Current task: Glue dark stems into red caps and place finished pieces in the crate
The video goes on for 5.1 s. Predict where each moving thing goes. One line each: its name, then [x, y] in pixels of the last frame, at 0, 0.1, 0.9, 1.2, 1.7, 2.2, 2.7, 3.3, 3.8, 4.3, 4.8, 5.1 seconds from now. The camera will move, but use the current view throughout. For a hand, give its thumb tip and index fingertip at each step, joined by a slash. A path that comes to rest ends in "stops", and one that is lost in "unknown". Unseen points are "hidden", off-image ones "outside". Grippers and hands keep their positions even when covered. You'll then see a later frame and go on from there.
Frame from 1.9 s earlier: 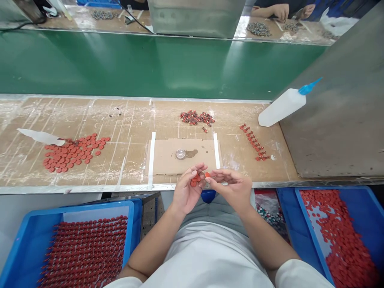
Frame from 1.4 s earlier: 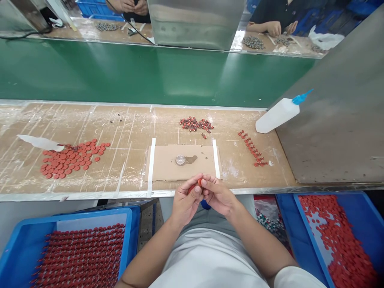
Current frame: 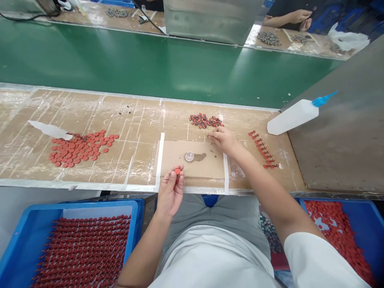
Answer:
red round cap: [178, 170] [177, 170] [177, 171] [176, 170] [177, 170] [179, 171] [181, 168] [190, 170] stops
dark stem with red tip: [211, 138] [209, 140] [208, 144] [206, 143] [191, 150] [189, 152] [200, 146] [196, 168] stops
left hand: [175, 172]/[176, 168] [175, 172]/[176, 167] [177, 175]/[175, 168] [176, 174]/[174, 167] [177, 175]/[176, 168] [179, 174]/[178, 168] [180, 173]/[179, 166] [188, 172]/[189, 166] [187, 173]/[188, 168] [186, 173]/[187, 168] [188, 175]/[188, 170] [191, 175]/[191, 169]
right hand: [211, 137]/[207, 137] [209, 142]/[206, 141] [208, 146]/[207, 143] [207, 145]/[205, 142] [195, 153]/[192, 150] [194, 154]/[190, 151] [204, 145]/[204, 142] [198, 173]/[200, 165] [198, 174]/[199, 167] [196, 175]/[197, 169] [196, 176]/[195, 170] [198, 176]/[199, 170]

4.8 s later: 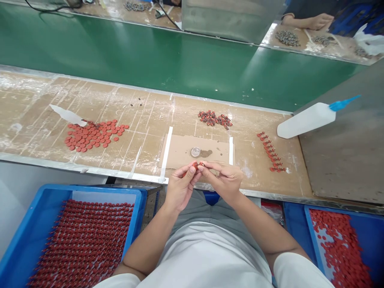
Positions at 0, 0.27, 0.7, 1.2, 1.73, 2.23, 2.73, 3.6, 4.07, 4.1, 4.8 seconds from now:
red round cap: [195, 164] [198, 164] [200, 165] [207, 168] [212, 170] [216, 169] [218, 169] [283, 173] [277, 174] stops
dark stem with red tip: [200, 163] [203, 163] [204, 165] [212, 166] [217, 169] [222, 168] [224, 166] [288, 175] [282, 173] stops
left hand: [194, 168]/[194, 163] [197, 168]/[197, 163] [198, 167]/[199, 164] [205, 170]/[205, 169] [212, 174]/[210, 172] [216, 174]/[213, 171] [218, 174]/[214, 171] [216, 173]/[225, 174] [215, 166]/[230, 167] [215, 166]/[230, 167] [209, 169]/[219, 170]
right hand: [201, 170]/[202, 164] [204, 170]/[206, 164] [206, 171]/[206, 166] [212, 172]/[214, 168] [217, 174]/[220, 170] [220, 173]/[224, 167] [223, 170]/[225, 164] [282, 176]/[288, 174] [270, 188]/[276, 182] [270, 188]/[276, 182] [213, 190]/[215, 182]

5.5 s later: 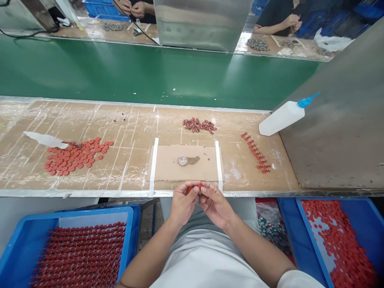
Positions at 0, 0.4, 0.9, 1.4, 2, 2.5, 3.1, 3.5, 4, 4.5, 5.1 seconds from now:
red round cap: [200, 186] [194, 185] [181, 184] [176, 185] [173, 183] [170, 182] [172, 182] [172, 180] [175, 177] [178, 177] [178, 177]
dark stem with red tip: hidden hidden [214, 131] [210, 131] [193, 147] [185, 155] [185, 155] [184, 154] [189, 161] [184, 175] [183, 175]
left hand: [197, 188]/[198, 183] [192, 186]/[194, 180] [178, 185]/[180, 180] [174, 187]/[174, 180] [172, 187]/[171, 180] [169, 186]/[169, 179] [170, 186]/[171, 179] [170, 185]/[171, 178] [173, 180]/[173, 174] [175, 179]/[177, 175] [176, 180]/[177, 175]
right hand: [202, 190]/[200, 185] [196, 190]/[198, 185] [212, 133]/[214, 131] [210, 135]/[207, 131] [193, 150]/[195, 143] [186, 157]/[186, 153] [185, 158]/[183, 154] [186, 156]/[186, 151] [193, 160]/[193, 157] [186, 182]/[188, 173] [186, 181]/[186, 174]

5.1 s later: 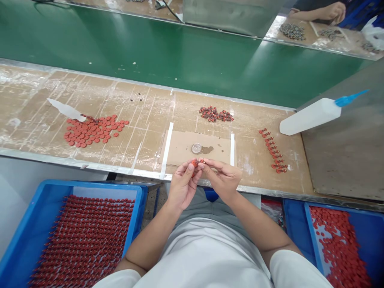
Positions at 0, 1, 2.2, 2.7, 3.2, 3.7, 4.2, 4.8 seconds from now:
red round cap: [194, 163] [194, 164] [201, 164] [208, 166] [214, 166] [218, 166] [255, 150] [260, 147]
red round cap: hidden hidden [190, 173] [197, 176] [203, 175] [206, 175] [208, 175] [210, 175]
dark stem with red tip: [201, 161] [199, 163] [206, 163] [214, 164] [222, 164] [226, 164] [261, 150] [265, 147]
left hand: [192, 165]/[193, 161] [193, 167]/[192, 163] [200, 167]/[199, 168] [210, 172]/[207, 169] [217, 171]/[214, 168] [219, 173]/[216, 167] [213, 169]/[215, 167] [205, 164]/[219, 164]
right hand: [202, 168]/[204, 160] [200, 169]/[202, 162] [206, 168]/[208, 161] [214, 169]/[217, 163] [221, 170]/[225, 163] [226, 169]/[230, 162] [259, 151]/[263, 149] [260, 147]/[263, 145]

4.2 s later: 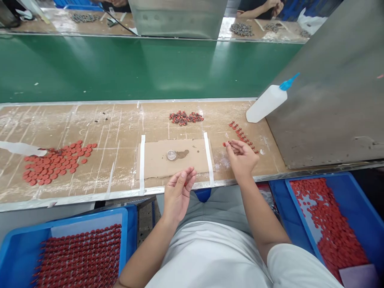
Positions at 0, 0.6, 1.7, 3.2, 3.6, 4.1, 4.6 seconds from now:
red round cap: [225, 144] [232, 139] [228, 140] stops
red round cap: [180, 181] [184, 180] [183, 178] [165, 178] [162, 176] stops
dark stem with red tip: [229, 143] [235, 139] [230, 138] stops
left hand: [185, 173]/[188, 171] [177, 170]/[191, 166] [180, 171]/[188, 165] [161, 178]/[164, 173] [159, 177]/[162, 173] stops
right hand: [227, 145]/[231, 141] [231, 140]/[234, 137] [194, 178]/[193, 165] [200, 123]/[200, 117] [201, 128]/[200, 126] [194, 129]/[191, 127] [190, 131]/[188, 129]

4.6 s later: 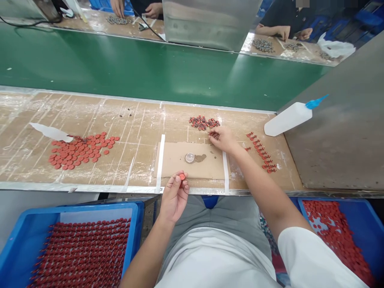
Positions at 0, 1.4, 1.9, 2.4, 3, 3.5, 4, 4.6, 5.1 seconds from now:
red round cap: [182, 176] [179, 174] [179, 172] [185, 172] [191, 175] stops
dark stem with red tip: [211, 134] [193, 152] [193, 151] [203, 157] [201, 171] [197, 173] stops
left hand: [179, 177]/[181, 173] [178, 176]/[178, 171] [178, 176]/[177, 170] [182, 175]/[183, 169] [189, 178]/[191, 171] [189, 179]/[191, 173] [188, 178]/[190, 172] [188, 180]/[189, 174] [191, 181]/[188, 175]
right hand: [209, 137]/[207, 134] [195, 154]/[192, 151] [195, 154]/[194, 150] [205, 156]/[204, 156] [201, 177]/[204, 169] [199, 180]/[201, 172] [198, 180]/[200, 172] [196, 181]/[198, 174] [197, 181]/[198, 176]

